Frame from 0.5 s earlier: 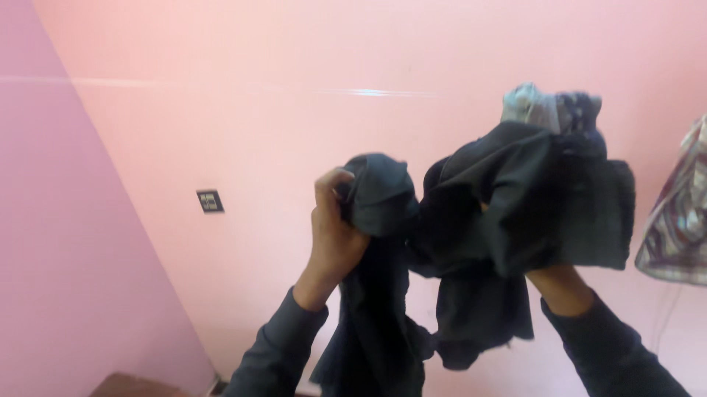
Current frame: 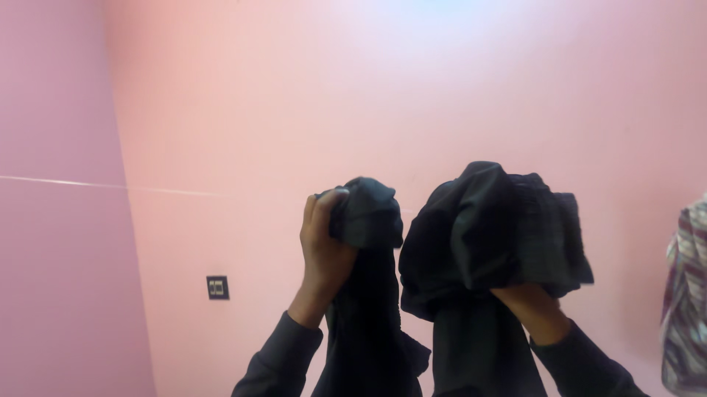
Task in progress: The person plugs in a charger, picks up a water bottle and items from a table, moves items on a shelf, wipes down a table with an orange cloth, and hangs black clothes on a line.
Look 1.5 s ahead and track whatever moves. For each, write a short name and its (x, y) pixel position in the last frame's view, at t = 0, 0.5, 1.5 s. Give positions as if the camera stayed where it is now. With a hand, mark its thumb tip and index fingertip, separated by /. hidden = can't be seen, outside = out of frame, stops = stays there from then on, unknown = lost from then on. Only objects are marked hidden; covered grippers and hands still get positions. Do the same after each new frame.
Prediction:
black garment: (447, 276) (388, 180) (412, 285)
left hand: (358, 213)/(343, 190) (339, 90)/(318, 65) (395, 186)/(379, 169)
right hand: (452, 218)/(457, 198) (400, 104)/(406, 101) (406, 188)/(403, 183)

